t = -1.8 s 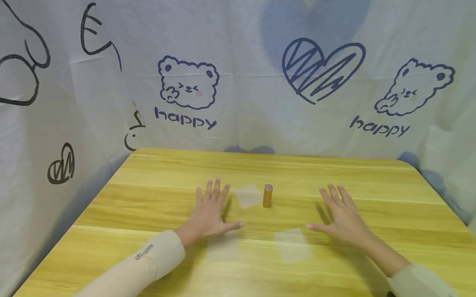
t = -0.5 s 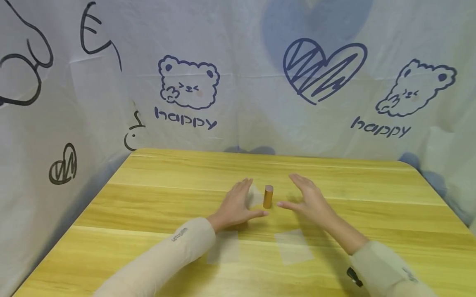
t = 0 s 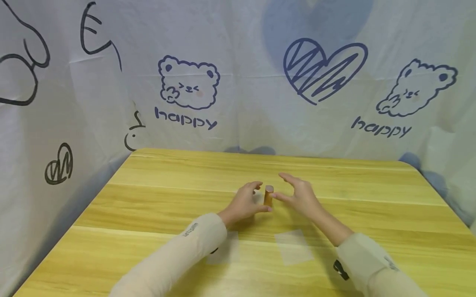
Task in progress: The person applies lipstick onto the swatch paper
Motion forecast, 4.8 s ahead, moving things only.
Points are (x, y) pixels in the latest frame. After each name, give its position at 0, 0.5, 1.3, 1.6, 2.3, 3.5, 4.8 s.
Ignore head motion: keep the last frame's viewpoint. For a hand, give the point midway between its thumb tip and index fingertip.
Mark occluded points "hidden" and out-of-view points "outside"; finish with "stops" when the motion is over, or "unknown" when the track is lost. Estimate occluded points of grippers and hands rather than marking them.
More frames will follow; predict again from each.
gold lipstick tube with red bullet: (268, 203) (268, 202) (268, 201) (268, 199) (267, 202) (256, 220) (256, 224)
gold lipstick cap: (269, 191) (269, 191) (270, 191) (272, 190) (275, 194) (274, 221) (276, 225)
left hand: (264, 193) (266, 197) (268, 200) (268, 198) (264, 201) (258, 220) (254, 225)
right hand: (272, 183) (267, 186) (266, 189) (268, 188) (272, 192) (270, 220) (269, 225)

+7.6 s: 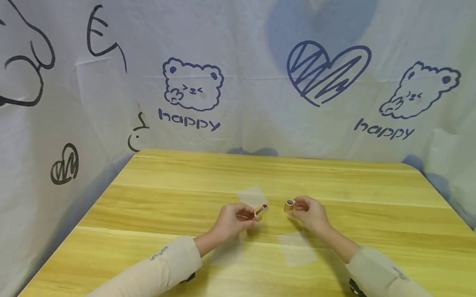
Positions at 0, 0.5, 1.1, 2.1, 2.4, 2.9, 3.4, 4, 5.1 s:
gold lipstick tube with red bullet: (258, 214) (262, 214) (269, 217) stops
left hand: (255, 215) (258, 216) (264, 218) (268, 223) (269, 225) (267, 226) (266, 227) (267, 227) (270, 223)
right hand: (287, 204) (291, 202) (273, 209) (268, 210) (267, 207) (264, 210) (265, 211) (265, 212) (265, 207)

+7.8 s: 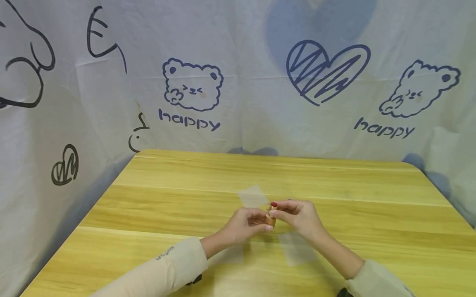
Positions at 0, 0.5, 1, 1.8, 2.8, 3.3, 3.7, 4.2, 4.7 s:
gold lipstick tube with red bullet: (271, 218) (270, 218) (270, 215) (273, 210) (256, 209) (226, 207) (215, 208) (204, 217) (201, 225)
left hand: (269, 220) (268, 220) (268, 221) (268, 214) (252, 213) (224, 209) (211, 210) (202, 215) (202, 223)
right hand: (266, 206) (266, 207) (266, 206) (268, 202) (259, 203) (253, 210) (241, 223) (236, 237) (235, 238)

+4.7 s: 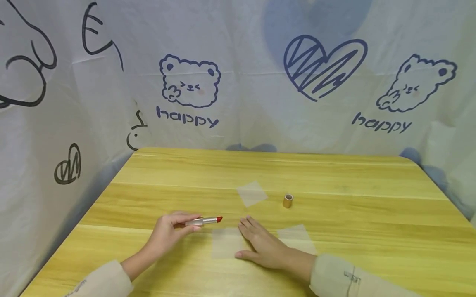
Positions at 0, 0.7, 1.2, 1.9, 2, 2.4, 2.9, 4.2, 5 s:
gold lipstick tube with red bullet: (201, 222) (205, 230) (213, 233) (219, 232) (220, 232) (222, 231) (223, 232) (222, 235) (219, 239)
left hand: (201, 220) (206, 226) (213, 230) (218, 229) (220, 229) (222, 229) (224, 231) (223, 233) (219, 237)

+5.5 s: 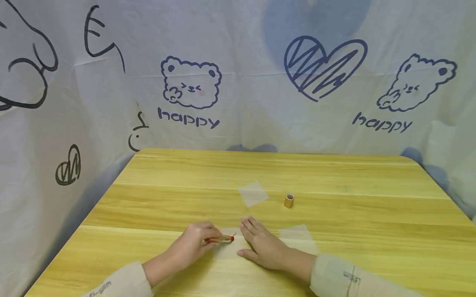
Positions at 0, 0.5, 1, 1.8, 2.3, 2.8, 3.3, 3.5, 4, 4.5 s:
gold lipstick tube with red bullet: (219, 239) (218, 240) (217, 242) (213, 246) (211, 248) (209, 250) (206, 253) (205, 254) stops
left hand: (220, 238) (219, 239) (218, 240) (214, 244) (213, 245) (210, 248) (208, 251) (207, 251) stops

